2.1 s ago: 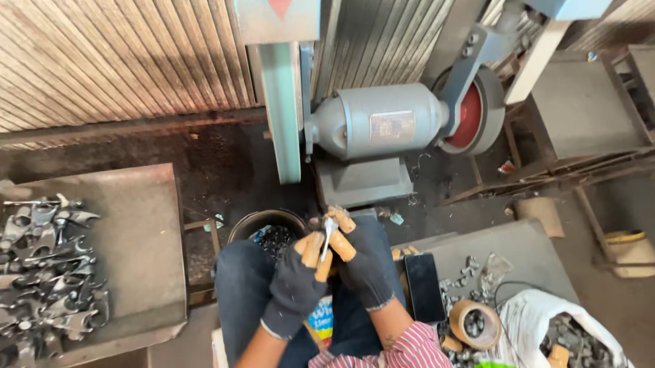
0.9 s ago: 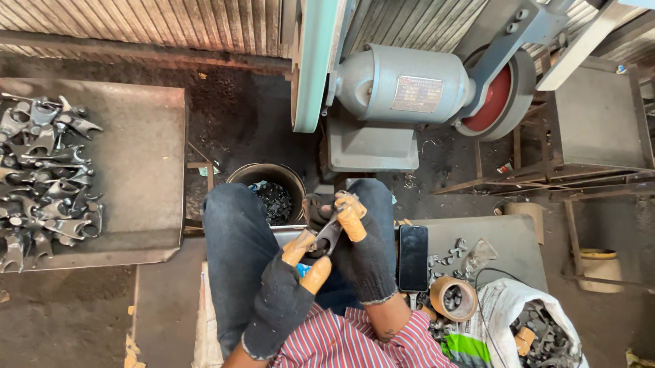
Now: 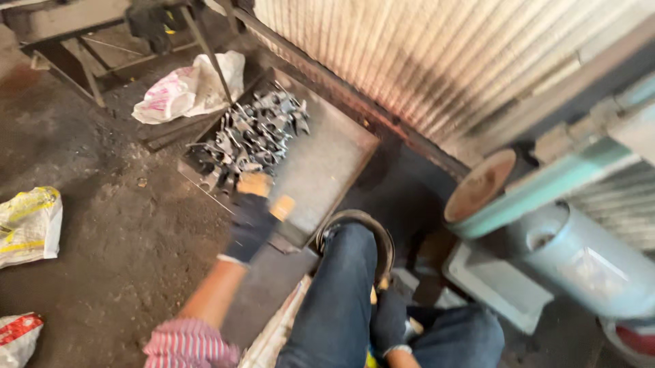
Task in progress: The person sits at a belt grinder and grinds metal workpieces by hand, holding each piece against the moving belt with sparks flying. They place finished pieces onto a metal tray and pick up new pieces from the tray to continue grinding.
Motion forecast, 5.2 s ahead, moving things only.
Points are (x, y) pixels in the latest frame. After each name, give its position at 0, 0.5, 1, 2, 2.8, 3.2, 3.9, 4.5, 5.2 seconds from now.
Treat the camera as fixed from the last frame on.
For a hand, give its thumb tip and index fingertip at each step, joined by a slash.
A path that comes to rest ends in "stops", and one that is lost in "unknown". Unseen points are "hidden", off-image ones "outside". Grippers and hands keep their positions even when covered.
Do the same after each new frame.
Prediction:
pile of metal fork workpieces: (251, 138) (251, 138) (259, 137) (282, 165) (266, 167) (276, 167) (290, 159) (280, 165) (280, 165)
metal fork workpiece: hidden hidden hidden hidden hidden hidden hidden (346, 212) (439, 254)
left hand: (288, 199)/(261, 174) (245, 155)/(226, 141) (241, 143)/(225, 134) (261, 105)/(238, 93) (259, 116)/(226, 102) (263, 119)/(243, 128) (290, 156)/(278, 151) (341, 198)/(338, 184) (431, 256)/(429, 262)
right hand: (373, 284)/(378, 274) (365, 270)/(375, 264) (368, 272)/(376, 266) (362, 283)/(373, 274) (357, 286)/(366, 280) (358, 285)/(366, 280) (356, 286)/(365, 281) (375, 276)/(375, 264) (442, 262)/(434, 256)

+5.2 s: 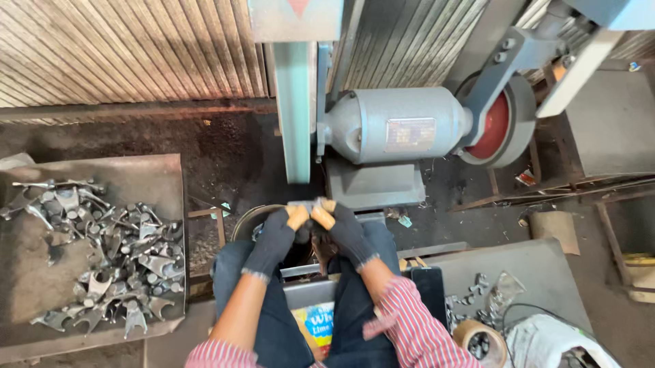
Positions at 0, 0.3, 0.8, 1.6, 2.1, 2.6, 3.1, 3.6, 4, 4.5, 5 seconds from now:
metal fork workpiece: (309, 205) (304, 190) (314, 213) (313, 191) (307, 221) hidden hidden hidden hidden hidden hidden
metal fork workpiece: hidden hidden hidden hidden hidden (278, 236) (301, 191) (311, 194) (316, 224) (302, 193) (317, 192)
left hand: (303, 213)/(309, 217) (301, 190)/(297, 189) (318, 219)/(315, 207) (314, 190)/(311, 190) (205, 220)/(204, 216) (257, 245)/(254, 236) (299, 197)/(304, 200) (310, 196)/(305, 196) (318, 231)/(314, 218) (299, 196)/(297, 194) (318, 191)/(316, 195)
right hand: (314, 212)/(307, 210) (308, 190)/(303, 194) (327, 213)/(324, 208) (319, 188)/(315, 194) (313, 228)/(315, 218) (288, 248)/(286, 239) (306, 195)/(301, 202) (315, 194)/(312, 201) (325, 223)/(321, 219) (307, 194)/(303, 196) (325, 190)/(319, 194)

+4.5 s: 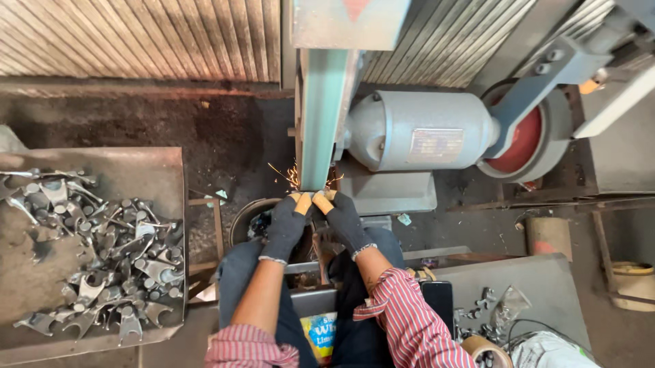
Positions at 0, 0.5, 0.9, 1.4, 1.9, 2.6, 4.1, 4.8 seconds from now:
metal fork workpiece: (311, 193) (327, 194) (317, 228) hidden hidden hidden hidden hidden
metal fork workpiece: hidden hidden hidden (235, 237) (320, 215) (325, 197) (324, 209) hidden
left hand: (308, 197)/(306, 194) (329, 193)/(325, 196) (223, 220)/(216, 215) (216, 248)/(206, 234) (312, 224)/(315, 227) (323, 197)/(319, 198) (295, 220)/(292, 214) (185, 233)/(170, 222)
right hand: (317, 196)/(312, 197) (336, 193)/(329, 195) (326, 233)/(330, 221) (283, 267)/(284, 248) (326, 225)/(320, 221) (331, 194)/(324, 196) (333, 213)/(334, 208) (290, 277)/(292, 261)

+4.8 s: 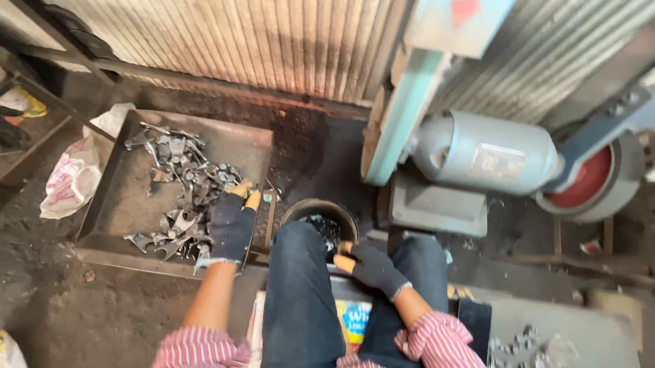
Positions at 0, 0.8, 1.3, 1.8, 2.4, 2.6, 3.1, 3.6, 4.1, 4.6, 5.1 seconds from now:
metal fork workpiece: hidden (368, 194) (381, 198) (373, 216) (380, 198) (383, 197) hidden hidden hidden hidden hidden
metal fork workpiece: hidden hidden hidden hidden hidden hidden hidden (354, 238) (368, 196) (385, 199) (377, 211)
left hand: (262, 197)/(252, 187) (360, 199)/(362, 198) (376, 204)/(374, 199) (368, 218)/(368, 221) (377, 200)/(375, 201) (386, 202)/(383, 206) (240, 204)/(238, 203) (345, 242)/(347, 246) (366, 200)/(361, 196) (386, 203)/(384, 204) (370, 215)/(372, 218)
right hand: (337, 260)/(339, 249) (372, 195)/(366, 198) (387, 200)/(382, 201) (380, 222)/(374, 220) (385, 197)/(378, 200) (393, 202)/(385, 202) (343, 253)/(346, 243) (361, 245)/(357, 238) (372, 197)/(367, 198) (394, 204)/(388, 204) (382, 215)/(374, 217)

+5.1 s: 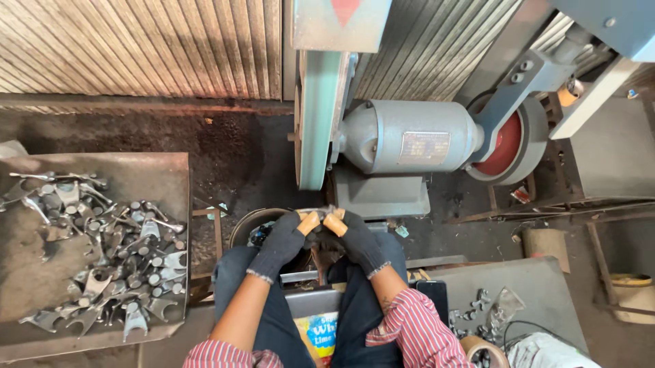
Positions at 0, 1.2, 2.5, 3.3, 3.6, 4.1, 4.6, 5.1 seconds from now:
metal fork workpiece: hidden hidden (330, 196) (311, 198) (319, 199) (313, 232) hidden hidden
metal fork workpiece: hidden hidden hidden hidden hidden hidden (296, 238) (310, 200)
left hand: (315, 218)/(318, 220) (179, 253)/(182, 246) (328, 202)/(327, 200) (306, 206)/(306, 201) (318, 202)/(314, 202) (209, 249)/(211, 236) (277, 249)/(276, 239) (308, 203)/(306, 202)
right hand: (326, 216)/(319, 218) (296, 267)/(300, 253) (335, 197)/(329, 198) (315, 198)/(310, 206) (325, 198)/(318, 205) (322, 234)/(325, 225) (301, 255)/(297, 247) (317, 203)/(314, 204)

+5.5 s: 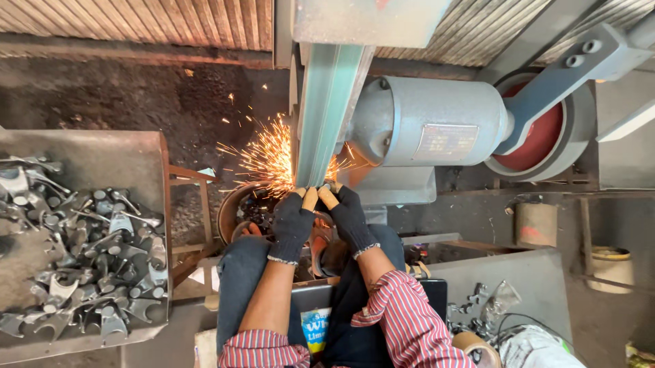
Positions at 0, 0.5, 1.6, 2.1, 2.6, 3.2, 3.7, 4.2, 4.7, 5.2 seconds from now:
metal fork workpiece: (316, 187) (323, 202) (324, 187) hidden hidden hidden hidden hidden hidden hidden
metal fork workpiece: hidden hidden hidden hidden (296, 230) (314, 205) (308, 188) (317, 188) (333, 256) (342, 303)
left hand: (315, 188)/(308, 188) (322, 217)/(317, 200) (315, 197)/(308, 190) (149, 206)/(147, 201) (288, 245)/(279, 232) (308, 215)/(312, 222) (306, 189)/(300, 191) (316, 191)/(312, 190) (329, 268)/(335, 252) (333, 322)/(333, 302)
right hand: (322, 188)/(315, 188) (335, 207)/(330, 198) (330, 195)/(333, 186) (274, 273)/(278, 250) (313, 235)/(304, 234) (320, 213)/(314, 219) (312, 188)/(309, 197) (325, 185)/(316, 191) (341, 267)/(350, 239) (345, 312)/(349, 278)

